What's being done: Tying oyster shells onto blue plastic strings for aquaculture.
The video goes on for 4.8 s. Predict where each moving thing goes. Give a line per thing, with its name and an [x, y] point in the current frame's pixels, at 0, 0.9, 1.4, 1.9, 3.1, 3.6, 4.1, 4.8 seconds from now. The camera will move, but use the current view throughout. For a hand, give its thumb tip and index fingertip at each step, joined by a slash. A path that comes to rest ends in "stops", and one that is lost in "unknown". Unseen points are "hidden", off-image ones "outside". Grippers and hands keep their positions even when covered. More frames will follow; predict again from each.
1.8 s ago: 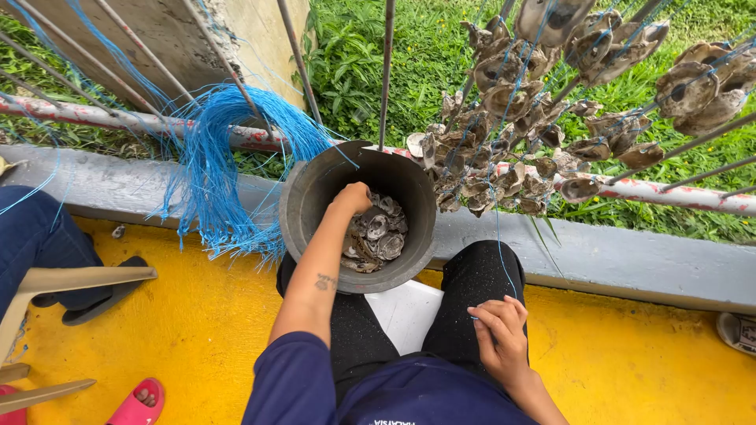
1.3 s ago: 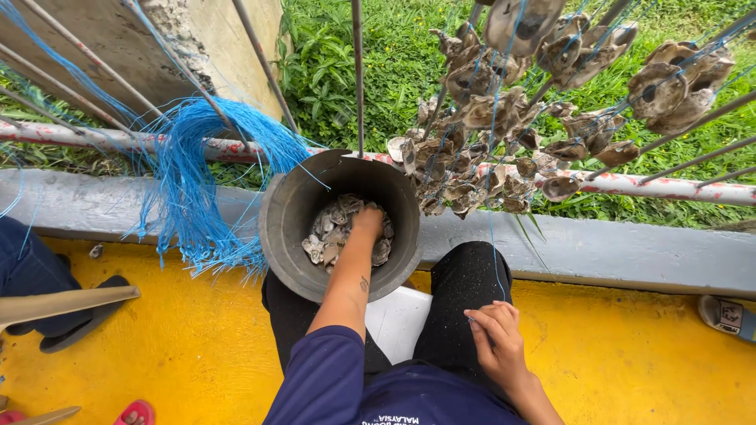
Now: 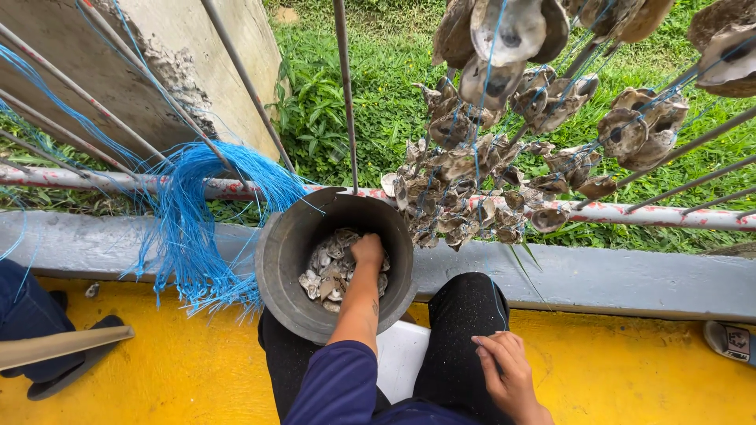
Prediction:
blue plastic string: [487, 262] [408, 266] [404, 242] [429, 243] [399, 240] [398, 245] [463, 304] [465, 306]
whitish oyster shell: hidden [384, 209] [329, 208] [407, 225] [443, 281] [445, 294] [445, 284] [447, 226]
left hand: [374, 243]/[375, 243] [375, 228]/[373, 220] [329, 231]/[323, 226] [399, 245]/[397, 238] [462, 299]/[448, 268] [466, 298]/[460, 276] [456, 288]/[446, 277] [454, 231]/[450, 204]
right hand: [481, 348]/[477, 339] [468, 267]/[466, 258] [454, 258]/[453, 250] [445, 255]/[447, 247] [461, 274]/[462, 259] [454, 293]/[452, 286] [480, 327]/[482, 329] [472, 403]/[471, 402]

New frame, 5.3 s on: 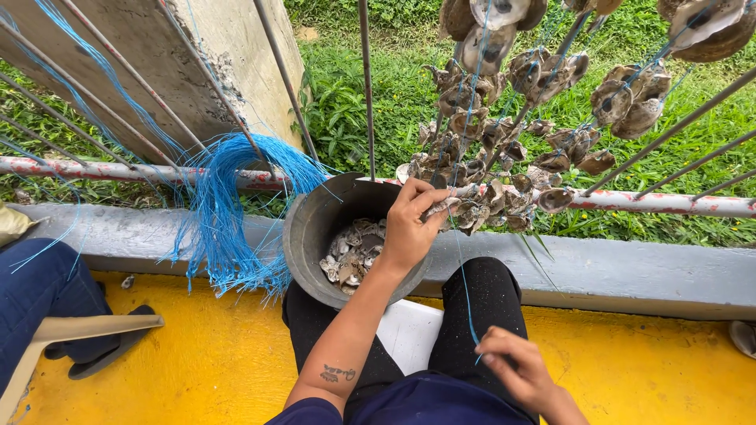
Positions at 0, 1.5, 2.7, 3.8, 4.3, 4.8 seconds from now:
blue plastic string: [464, 281] [451, 171] [442, 254] [455, 260] [466, 255] [466, 252]
whitish oyster shell: [443, 207] [439, 223] [434, 202] [444, 195] stops
left hand: [454, 210]/[450, 191] [454, 226]/[451, 210] [451, 204]/[443, 199] [383, 257]/[383, 250] [386, 258]/[392, 252] [385, 263]/[384, 252]
right hand: [485, 357]/[482, 351] [488, 195]/[462, 185] [432, 373]/[429, 376] [453, 342]/[443, 340] [455, 333]/[450, 331] [453, 327]/[449, 324]

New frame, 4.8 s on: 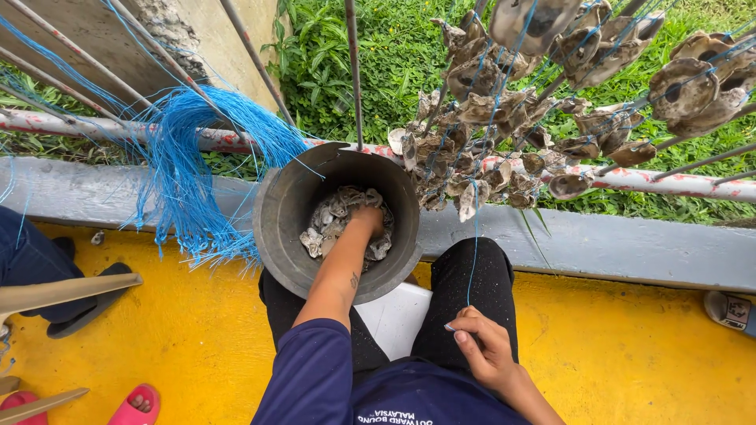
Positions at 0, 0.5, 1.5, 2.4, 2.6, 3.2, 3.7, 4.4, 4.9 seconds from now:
blue plastic string: [475, 248] [478, 243] [430, 208] [447, 219] [457, 220] [439, 247] [450, 245] [451, 281] [433, 242]
small jagged oyster shell: hidden [381, 218] [399, 199] [431, 217] [440, 231] [437, 247] [442, 261] [432, 248] [426, 263]
left hand: [378, 231]/[377, 218] [376, 222]/[374, 212] [392, 193]/[416, 173] [424, 211]/[435, 196] [431, 221]/[441, 204] [458, 267]/[458, 228] [452, 270]/[442, 256] [448, 254]/[445, 231] [439, 264]/[435, 252]
right hand: [457, 331]/[452, 328] [462, 322]/[455, 318] [445, 216]/[443, 208] [455, 230]/[455, 224] [454, 240]/[460, 220] [445, 255]/[445, 249] [457, 295]/[461, 292] [463, 348]/[465, 347] [450, 256]/[445, 245]

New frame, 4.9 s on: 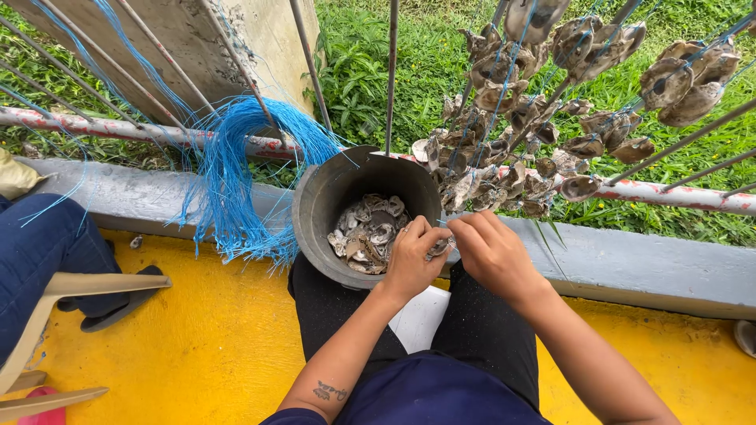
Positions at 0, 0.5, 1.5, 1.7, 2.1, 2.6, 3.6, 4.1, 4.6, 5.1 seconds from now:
blue plastic string: [445, 218] [453, 214] [458, 265] [457, 266] [483, 226] [486, 230] [498, 233] [493, 223] [491, 206] [466, 204]
small jagged oyster shell: [439, 247] [439, 239] [450, 246] [450, 245] [477, 250] [481, 253] [494, 254] [493, 249] [480, 193] [476, 186]
left hand: [451, 248]/[448, 236] [446, 239]/[449, 228] [465, 251]/[464, 235] [467, 250]/[465, 236] [470, 266]/[460, 225] [359, 219]/[355, 210] [409, 234]/[409, 234] [402, 224]/[404, 220] [413, 181]/[409, 181] [409, 182]/[408, 178]
right hand: [461, 233]/[456, 219] [474, 235]/[462, 219] [425, 326]/[425, 318] [425, 326]/[425, 320] [444, 318]/[444, 305] [455, 316]/[451, 312] [474, 314]/[472, 307] [475, 312]/[474, 303] [488, 237]/[486, 229] [472, 210]/[473, 204]

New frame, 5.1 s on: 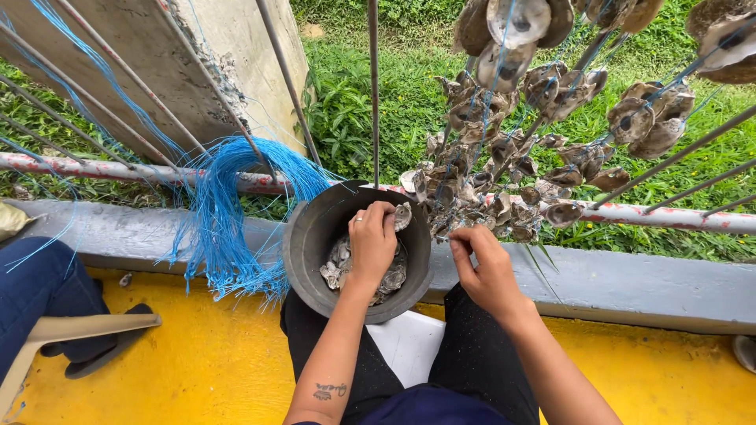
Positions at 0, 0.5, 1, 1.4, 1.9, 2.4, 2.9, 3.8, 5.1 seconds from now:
blue plastic string: [446, 237] [469, 246] [469, 261] [485, 248] [492, 272] [479, 227] [461, 218] [470, 210] [435, 231]
small jagged oyster shell: [455, 220] [464, 230] [462, 256] [480, 267] [479, 250] [481, 249] [470, 261] hidden [425, 306]
long pale oyster shell: hidden hidden hidden hidden hidden [418, 191] [430, 235] [456, 244] [417, 248]
left hand: [392, 215]/[391, 211] [352, 257]/[353, 249] [352, 242]/[355, 231] [359, 248]/[362, 245] [363, 226]/[364, 223] [408, 197]/[407, 191] [431, 218]/[437, 207] [445, 231]/[448, 223] [436, 287]/[433, 279]
right hand: [453, 244]/[453, 237] [456, 268]/[455, 263] [453, 302]/[452, 297] [471, 317]/[470, 311] [481, 300]/[480, 295] [497, 235]/[495, 231] [471, 225]/[471, 218] [459, 251]/[466, 220] [439, 329]/[432, 318]

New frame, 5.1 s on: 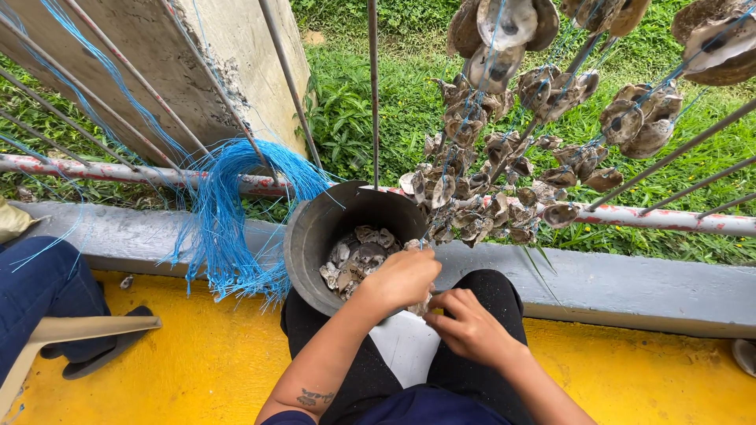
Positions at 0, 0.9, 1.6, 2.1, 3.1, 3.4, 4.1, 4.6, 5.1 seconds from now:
blue plastic string: [430, 230] [456, 217] [459, 217] [456, 208] [452, 213] [442, 213] [432, 215] [437, 213] [426, 217]
small jagged oyster shell: [419, 305] [476, 264] [453, 267] [455, 260] [458, 245] [446, 241] [445, 254] [455, 246] [448, 247]
long pale oyster shell: [412, 247] [435, 250] [413, 221] [442, 241] [420, 243] hidden hidden hidden hidden
left hand: [431, 286]/[428, 278] [462, 251]/[464, 250] [457, 242]/[465, 230] [455, 237]/[453, 228] [445, 237]/[442, 236] [443, 238]/[441, 234] [446, 247]/[442, 238] [442, 247]/[444, 231] [439, 251]/[440, 242]
right hand: [433, 327]/[426, 317] [470, 252]/[473, 243] [474, 230]/[465, 227] [471, 237]/[485, 211] [483, 223]/[481, 220] [473, 231]/[473, 226] [468, 241]/[469, 235] [471, 240]/[468, 237] [456, 242]/[456, 241]

